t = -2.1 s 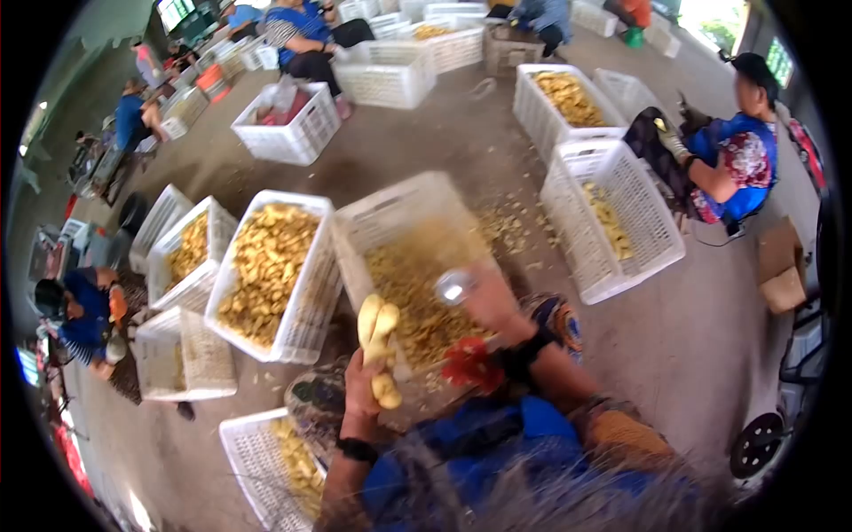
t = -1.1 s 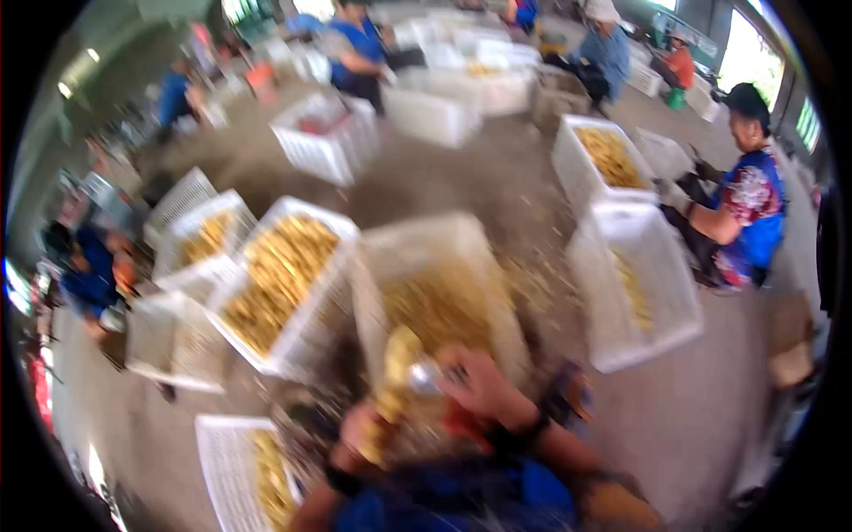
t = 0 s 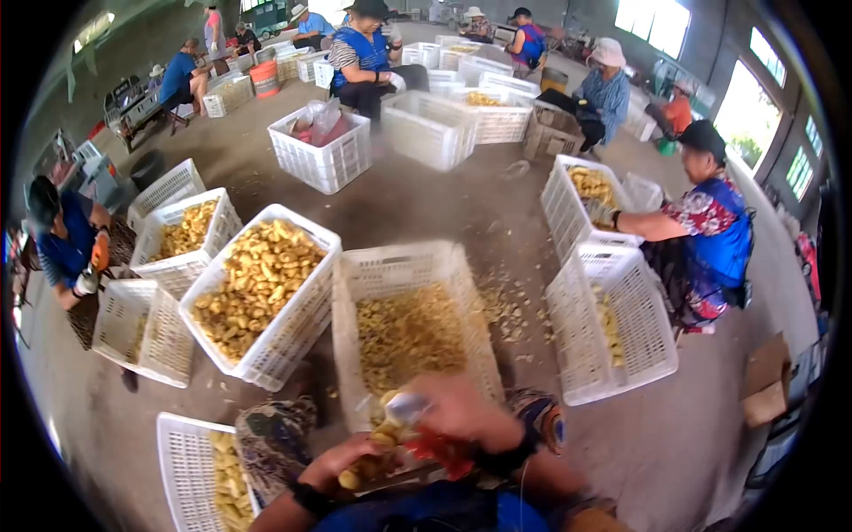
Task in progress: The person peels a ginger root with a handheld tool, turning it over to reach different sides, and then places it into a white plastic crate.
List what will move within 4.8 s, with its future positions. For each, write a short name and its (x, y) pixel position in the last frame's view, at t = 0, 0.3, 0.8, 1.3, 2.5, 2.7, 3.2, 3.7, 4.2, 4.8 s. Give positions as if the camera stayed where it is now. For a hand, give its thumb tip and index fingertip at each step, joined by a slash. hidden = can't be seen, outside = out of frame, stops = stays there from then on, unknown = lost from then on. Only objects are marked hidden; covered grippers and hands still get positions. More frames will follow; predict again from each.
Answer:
metal peeler with curved blade: (407, 404) (451, 363) (424, 388) (431, 397) (448, 370) (410, 401) (460, 370) (403, 399) (429, 394) (419, 401)
knobbly ginger root: (377, 442) (382, 431) (372, 422) (371, 426) (378, 407) (373, 398) (360, 392) (357, 390) (365, 399) (365, 421)
left hand: (385, 445)/(401, 451) (377, 445)/(397, 444) (379, 443)/(384, 438) (363, 437)/(386, 442) (382, 444)/(361, 416) (379, 438)/(353, 411) (361, 427)/(333, 396) (365, 423)/(334, 396) (377, 434)/(355, 408) (354, 436)/(389, 435)
right hand: (415, 408)/(408, 393) (453, 364)/(463, 352) (430, 392)/(431, 372) (430, 399)/(439, 387) (450, 371)/(460, 363) (411, 403)/(420, 387) (451, 374)/(464, 364) (427, 399)/(428, 395) (443, 400)/(446, 384) (414, 406)/(420, 391)

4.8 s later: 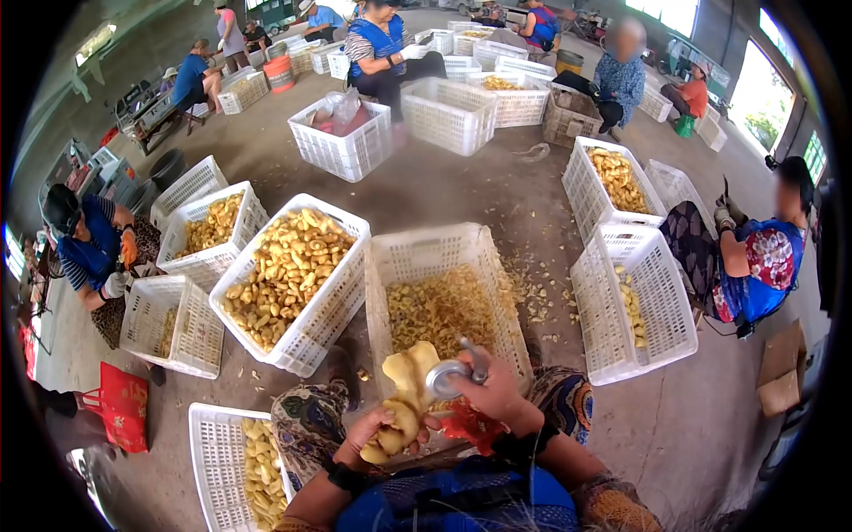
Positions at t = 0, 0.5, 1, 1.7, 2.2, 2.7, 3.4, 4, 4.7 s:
metal peeler with curved blade: (455, 375) (451, 348) (466, 367) (444, 393) (476, 343) (514, 330) (466, 348) (455, 367) (462, 365)
knobbly ginger root: (403, 396) (425, 418) (421, 407) (406, 400) (417, 402) (424, 408) (427, 397) (416, 409) (404, 400)
left hand: (393, 411)/(425, 410) (409, 438)/(437, 444) (430, 436)/(436, 409) (407, 426)/(428, 408) (418, 426)/(426, 413) (418, 435)/(427, 420) (418, 434)/(418, 392) (421, 442)/(422, 409) (409, 435)/(413, 401)
right hand: (451, 380)/(456, 366) (454, 358)/(461, 346) (460, 371)/(469, 359) (440, 393)/(449, 378) (474, 344)/(485, 332) (511, 325)/(522, 319) (465, 347)/(475, 336) (457, 368)/(458, 354) (475, 363)/(479, 349)

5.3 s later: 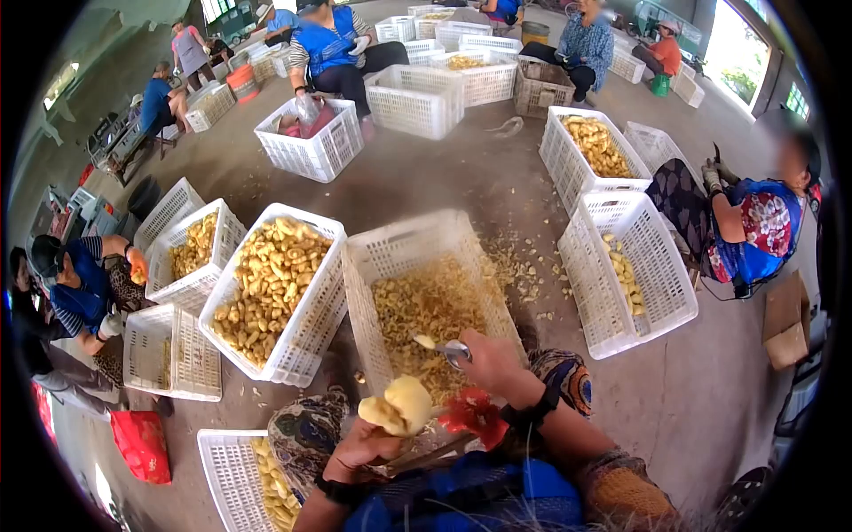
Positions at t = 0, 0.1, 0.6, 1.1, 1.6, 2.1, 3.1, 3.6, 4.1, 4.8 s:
metal peeler with curved blade: (451, 351) (450, 357) (472, 318) (455, 342) (424, 388) (450, 369) (455, 376) (484, 366) (486, 369) (436, 388)
knobbly ginger root: (397, 408) (398, 400) (400, 411) (410, 416) (403, 422) (431, 396) (429, 392) (404, 387) (425, 368) (425, 368)
smooth elongated ginger piece: hidden hidden hidden hidden hidden hidden hidden (459, 397) (452, 391) (402, 398)
left hand: (401, 445)/(401, 412) (402, 433)/(403, 403) (406, 438)/(410, 408) (414, 438)/(425, 423) (416, 439)/(417, 428) (429, 409)/(415, 396) (439, 397)/(429, 360) (415, 371)/(399, 349) (435, 393)/(447, 382) (394, 393)/(409, 366)
right hand: (458, 356)/(466, 347) (453, 360)/(460, 347) (465, 319)/(471, 309) (452, 347)/(450, 344) (425, 395)/(414, 385) (448, 374)/(442, 361) (451, 380)/(445, 368) (479, 368)/(476, 356) (476, 384)/(465, 362) (436, 391)/(434, 375)

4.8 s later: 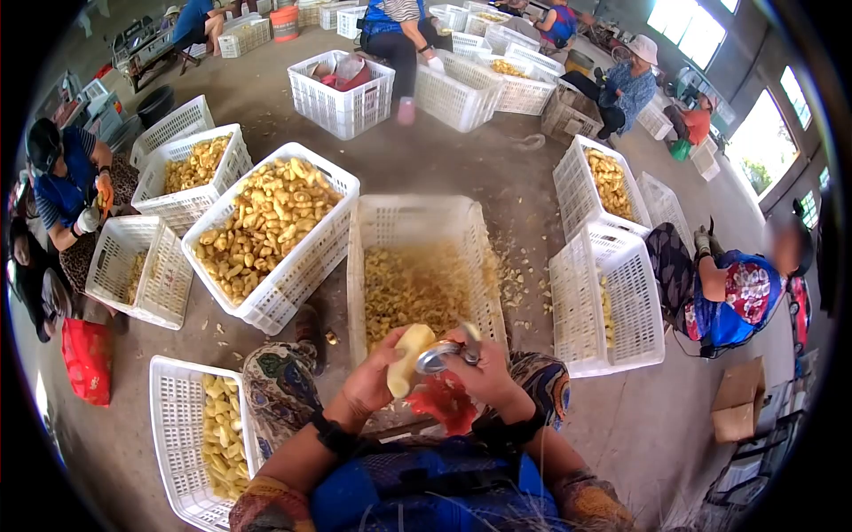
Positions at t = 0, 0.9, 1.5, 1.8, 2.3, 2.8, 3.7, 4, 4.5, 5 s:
metal peeler with curved blade: (445, 355) (454, 330) (436, 359) (530, 286) (457, 333) (495, 308) (492, 307) (478, 314) (454, 332) (469, 315)
left hand: (404, 352)/(419, 329) (392, 328)/(417, 343) (415, 333)/(430, 329) (404, 338)/(429, 339) (401, 336)/(426, 339) (416, 338)/(429, 335) (403, 340)/(421, 337) (404, 342)/(418, 335) (403, 345)/(422, 339) (394, 341)/(417, 341)
right hand: (445, 358)/(446, 342) (482, 329)/(482, 318) (436, 364)/(441, 351) (514, 293)/(522, 289) (461, 332)/(467, 321) (498, 304)/(505, 298) (492, 305)/(497, 296) (474, 317)/(484, 308) (455, 334)/(466, 323) (463, 316)/(465, 310)

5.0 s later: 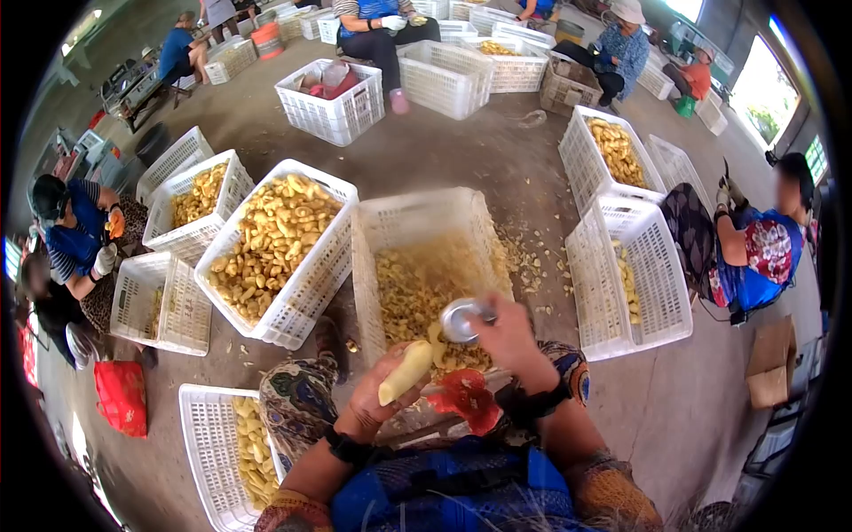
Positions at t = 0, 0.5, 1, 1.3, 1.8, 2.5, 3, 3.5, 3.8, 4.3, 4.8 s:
metal peeler with curved blade: (466, 318) (436, 358) (469, 323) (490, 308) (458, 325) (465, 344) (486, 314) (423, 358) (479, 321) (497, 311) (483, 326)
smooth elongated ginger piece: (406, 371) (403, 371) (409, 367) (399, 365) (399, 366) (409, 364) (399, 367) (399, 365) (394, 376) (406, 389) (410, 368)
left hand: (393, 351)/(417, 348) (397, 346)/(416, 339) (403, 348)/(418, 341) (385, 348)/(411, 346) (381, 353)/(411, 350) (407, 371)/(417, 346) (389, 372)/(410, 352) (389, 368)/(406, 352) (373, 363)/(416, 359) (393, 390)/(419, 374) (408, 361)/(420, 350)
right hand: (460, 320)/(462, 313) (440, 353)/(446, 335) (467, 320)/(475, 306) (486, 310)/(496, 300) (456, 325)/(463, 311) (456, 344)/(463, 328) (482, 319)/(491, 306) (448, 350)/(448, 342) (481, 321)/(487, 312) (487, 307)/(489, 300) (478, 324)/(482, 317)

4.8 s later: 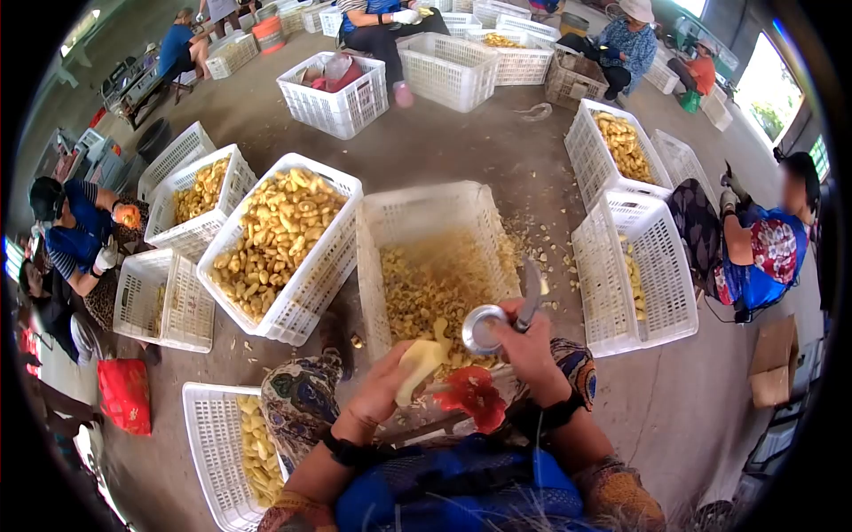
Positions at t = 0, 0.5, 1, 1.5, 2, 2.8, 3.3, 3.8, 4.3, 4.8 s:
metal peeler with curved blade: (493, 326) (442, 353) (455, 351) (496, 336) (505, 319) (521, 311) (560, 318) (549, 315) (556, 330) (641, 326)
knobbly ginger root: (441, 334) (441, 334) (441, 334) (441, 334) (441, 334) (441, 334) (443, 331) (466, 297) (467, 364) (368, 462)
smooth elongated ginger piece: (418, 368) (416, 373) (401, 342) (428, 359) (417, 355) hidden hidden hidden hidden hidden
left hand: (416, 362)/(428, 350) (413, 343)/(427, 339) (397, 354)/(392, 320) (423, 380)/(422, 342) (419, 375)/(409, 352) (213, 350)/(202, 330) (443, 341)/(435, 339) (466, 312)/(459, 301) (440, 350)/(454, 316) (363, 431)/(385, 383)
right hand: (488, 324)/(492, 316) (451, 345)/(454, 332) (448, 348)/(446, 348) (485, 338)/(483, 327) (498, 318)/(505, 307) (520, 306)/(519, 303) (555, 315)/(558, 312) (543, 312)/(543, 308) (548, 332)/(551, 316) (622, 323)/(630, 313)

